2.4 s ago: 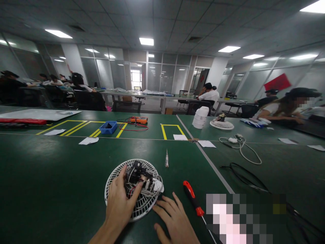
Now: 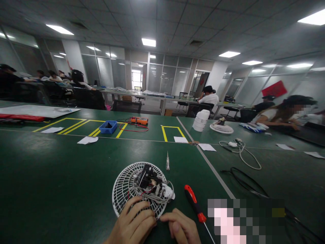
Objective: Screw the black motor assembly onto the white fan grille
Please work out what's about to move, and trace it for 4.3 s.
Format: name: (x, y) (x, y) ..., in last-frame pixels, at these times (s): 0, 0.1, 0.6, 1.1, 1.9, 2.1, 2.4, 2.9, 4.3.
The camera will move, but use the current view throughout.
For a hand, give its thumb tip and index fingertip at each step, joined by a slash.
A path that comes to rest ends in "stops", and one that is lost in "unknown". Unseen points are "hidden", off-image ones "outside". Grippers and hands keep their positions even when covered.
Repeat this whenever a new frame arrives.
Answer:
red and black screwdriver: (201, 216) (201, 216) (195, 217) (189, 219) (180, 205) (179, 204) (179, 203) (178, 200) (182, 201)
left hand: (150, 219)/(156, 220) (149, 217)/(155, 220) (143, 227)/(147, 226) (143, 224)/(147, 225) (136, 219)/(141, 218) (135, 216)/(141, 217) (136, 215)/(141, 216) (135, 207)/(141, 208) (141, 209)/(147, 206)
right hand: (173, 227)/(161, 224) (188, 214)/(173, 219) (188, 205)/(182, 188) (184, 200)/(185, 188) (196, 197)/(194, 191) (195, 198)/(193, 192) (196, 198)/(195, 191) (196, 197)/(194, 189) (196, 195)/(194, 189)

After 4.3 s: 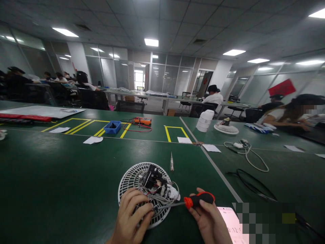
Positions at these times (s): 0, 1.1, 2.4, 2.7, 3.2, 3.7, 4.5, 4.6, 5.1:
red and black screwdriver: (187, 203) (196, 194) stops
left hand: (147, 210)/(152, 207) (150, 202)/(138, 175) (148, 201)/(139, 176) (148, 200)/(138, 175) (148, 201)/(138, 176) (148, 202)/(139, 178) (147, 199)/(138, 177) stops
right hand: (202, 197)/(199, 191) (208, 195)/(213, 196) (208, 195)/(212, 196) (208, 194)/(213, 197) (206, 195)/(211, 197) (213, 192)/(210, 188) (210, 191)/(209, 188) (212, 192)/(207, 189) (217, 194)/(212, 192)

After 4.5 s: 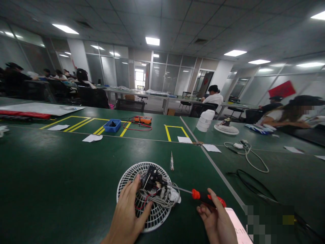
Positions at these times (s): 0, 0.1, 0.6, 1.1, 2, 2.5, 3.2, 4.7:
left hand: (147, 199)/(138, 176) (147, 199)/(138, 176) (146, 198)/(137, 175) (146, 199)/(138, 175) (145, 199)/(141, 178) (152, 199)/(156, 185) stops
right hand: (211, 191)/(209, 188) (213, 193)/(208, 189) (218, 194)/(213, 192) (212, 194)/(211, 190) (209, 192)/(209, 187) (208, 192)/(209, 189) (209, 192)/(209, 187) (211, 194)/(215, 185)

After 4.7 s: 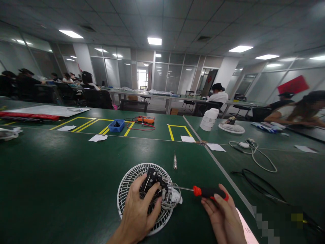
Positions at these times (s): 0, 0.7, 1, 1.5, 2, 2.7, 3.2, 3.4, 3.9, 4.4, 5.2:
left hand: (156, 195)/(158, 184) (154, 196)/(158, 188) (155, 197)/(161, 187) (155, 197)/(161, 188) (153, 197)/(160, 187) (153, 198)/(162, 188) (153, 198)/(164, 189) (154, 199)/(165, 189) (154, 199)/(164, 189) (157, 200)/(164, 189) (159, 207)/(164, 189)
right hand: (214, 192)/(219, 184) (208, 188)/(205, 184) (210, 192)/(210, 186) (212, 190)/(209, 187) (212, 190)/(208, 185) (209, 193)/(210, 185) (207, 193)/(208, 184) (208, 189)/(207, 184) (209, 190)/(209, 185) (208, 188)/(205, 186) (209, 191)/(210, 185)

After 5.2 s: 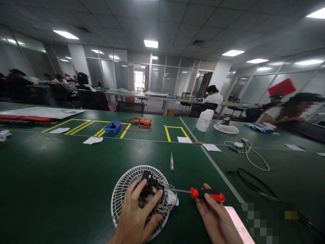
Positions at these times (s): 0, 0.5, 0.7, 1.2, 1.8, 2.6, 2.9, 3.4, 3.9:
left hand: (156, 210)/(160, 191) (156, 210)/(160, 192) (155, 208)/(160, 191) (153, 205)/(160, 191) (153, 205)/(159, 192) (154, 205)/(159, 191) (154, 203)/(160, 190) stops

